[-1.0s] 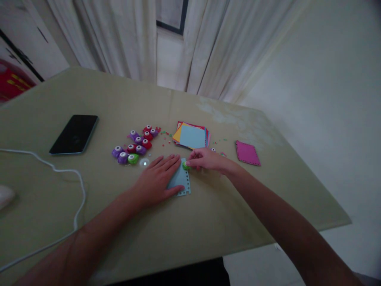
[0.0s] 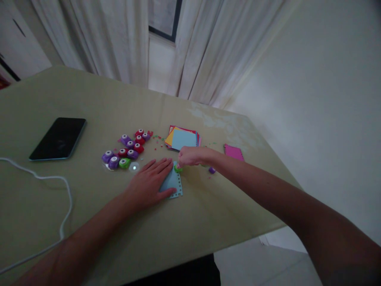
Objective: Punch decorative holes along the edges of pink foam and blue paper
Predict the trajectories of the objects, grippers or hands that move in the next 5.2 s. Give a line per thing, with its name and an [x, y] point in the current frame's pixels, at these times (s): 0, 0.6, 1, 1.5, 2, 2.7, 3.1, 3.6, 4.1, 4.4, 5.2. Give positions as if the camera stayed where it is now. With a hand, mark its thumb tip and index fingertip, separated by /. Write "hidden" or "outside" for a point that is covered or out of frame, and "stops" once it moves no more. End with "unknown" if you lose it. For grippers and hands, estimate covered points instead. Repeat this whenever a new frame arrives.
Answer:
green craft punch: [178, 168] [179, 169] [188, 169] [201, 159] stops
red craft punch: [139, 148] [139, 148] [139, 148] [139, 148] [152, 148] [185, 167] stops
right hand: [179, 169]/[185, 166] [178, 168]/[186, 164] [186, 166]/[186, 164] [155, 151]/[151, 146] [152, 149]/[148, 147] [184, 170]/[182, 164] stops

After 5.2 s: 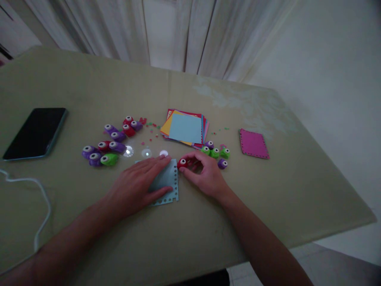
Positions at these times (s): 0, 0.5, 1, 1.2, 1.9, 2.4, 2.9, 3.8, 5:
red craft punch: [183, 164] [181, 167] [177, 170] [177, 165] [176, 163] [177, 164] [176, 164] [175, 165] [173, 166]
right hand: [180, 169]/[181, 161] [180, 172]/[178, 165] [178, 174]/[177, 166] [176, 169]/[176, 163] [180, 166]/[176, 160] [184, 157]/[184, 152] [175, 158]/[180, 158] [176, 162]/[185, 160] [171, 158]/[177, 157]

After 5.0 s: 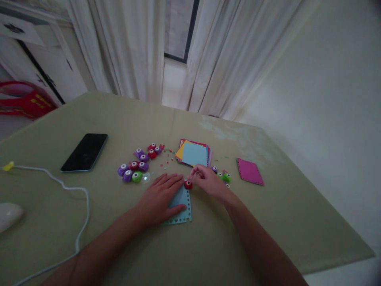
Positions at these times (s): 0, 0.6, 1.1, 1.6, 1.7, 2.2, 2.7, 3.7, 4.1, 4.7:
red craft punch: [188, 184] [212, 177] [207, 180] [193, 200] [192, 201] [189, 192] [189, 195] [189, 194] [189, 189] [205, 175]
left hand: [182, 205]/[185, 182] [182, 205]/[185, 181] [182, 205]/[185, 182] [188, 205]/[197, 190] [190, 206]/[196, 192] [190, 197]/[190, 184] [192, 197]/[189, 192] [191, 199]/[188, 191] [189, 195]/[191, 185] [180, 194]/[182, 189]
right hand: [185, 178]/[189, 179] [205, 171]/[204, 172] [206, 183]/[204, 177] [196, 199]/[198, 189] [195, 203]/[198, 191] [192, 198]/[191, 188] [192, 198]/[191, 192] [193, 197]/[194, 192] [190, 197]/[194, 186] [206, 180]/[208, 182]

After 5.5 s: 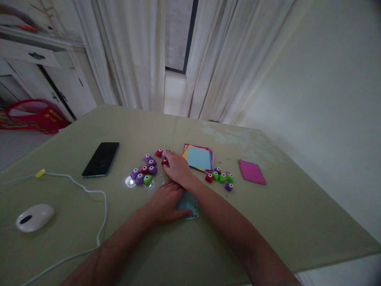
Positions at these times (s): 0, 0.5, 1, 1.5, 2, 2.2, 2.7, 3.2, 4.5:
red craft punch: [165, 161] [201, 182] [199, 184] [199, 184] [199, 187] [199, 188] [198, 186] [198, 184] [195, 192]
light blue punched paper: [184, 202] [184, 202] [184, 202] [184, 202] [182, 199] [182, 199] [183, 199] [184, 198] [179, 210]
left hand: [191, 214]/[190, 191] [189, 209]/[189, 183] [189, 208]/[190, 182] [190, 209]/[191, 183] [190, 208]/[190, 184] [191, 208]/[191, 185] [192, 208]/[192, 183] [192, 207]/[192, 183] [185, 189]/[188, 182]
right hand: [166, 163]/[163, 159] [201, 186]/[199, 181] [200, 189]/[199, 182] [199, 188]/[199, 180] [200, 190]/[197, 184] [200, 191]/[196, 186] [200, 190]/[197, 185] [199, 189]/[197, 182] [197, 196]/[191, 190]

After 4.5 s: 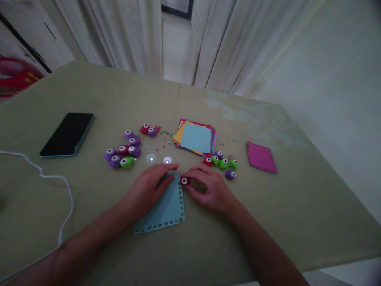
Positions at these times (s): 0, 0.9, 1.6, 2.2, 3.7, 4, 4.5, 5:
left hand: [173, 176]/[178, 168] [175, 177]/[180, 169] [174, 176]/[180, 168] [175, 177]/[180, 170] [171, 190]/[174, 177] [172, 190]/[175, 175] [174, 193]/[176, 174] [176, 196]/[177, 175]
right hand: [187, 185]/[181, 179] [188, 184]/[182, 179] [189, 186]/[181, 182] [186, 188]/[179, 181] [186, 179]/[180, 175] [186, 178]/[185, 168] [184, 173]/[189, 173] [184, 172]/[188, 172]

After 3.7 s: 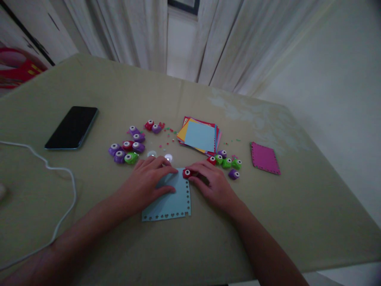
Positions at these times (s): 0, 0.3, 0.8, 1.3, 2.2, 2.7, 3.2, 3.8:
left hand: [174, 187]/[177, 174] [175, 187]/[178, 173] [177, 191]/[179, 171] stops
right hand: [189, 176]/[184, 173] [190, 176]/[189, 166] [187, 171]/[193, 171] [188, 170]/[191, 170] [186, 172]/[189, 169] [186, 172]/[188, 172] [188, 169]/[195, 170] [189, 171]/[195, 172]

